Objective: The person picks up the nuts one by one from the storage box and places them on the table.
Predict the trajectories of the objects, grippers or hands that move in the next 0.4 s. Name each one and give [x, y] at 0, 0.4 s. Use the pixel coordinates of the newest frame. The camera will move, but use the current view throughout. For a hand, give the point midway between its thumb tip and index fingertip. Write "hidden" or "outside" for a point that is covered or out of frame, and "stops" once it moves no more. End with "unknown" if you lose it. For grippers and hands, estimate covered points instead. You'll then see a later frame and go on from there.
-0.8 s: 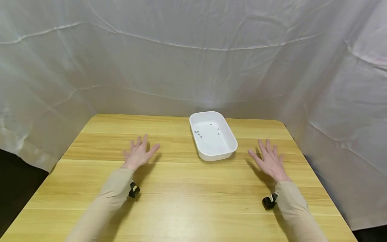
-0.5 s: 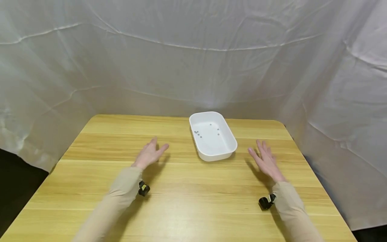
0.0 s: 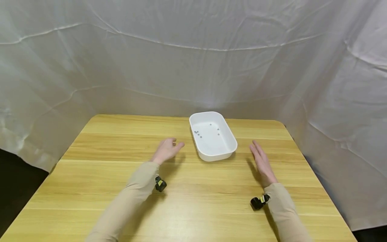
left hand: [181, 141] [192, 141]

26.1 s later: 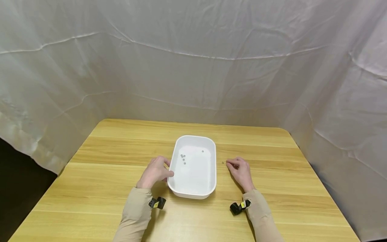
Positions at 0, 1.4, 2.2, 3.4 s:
right hand: [227, 162] [231, 157] [220, 154] [207, 148]

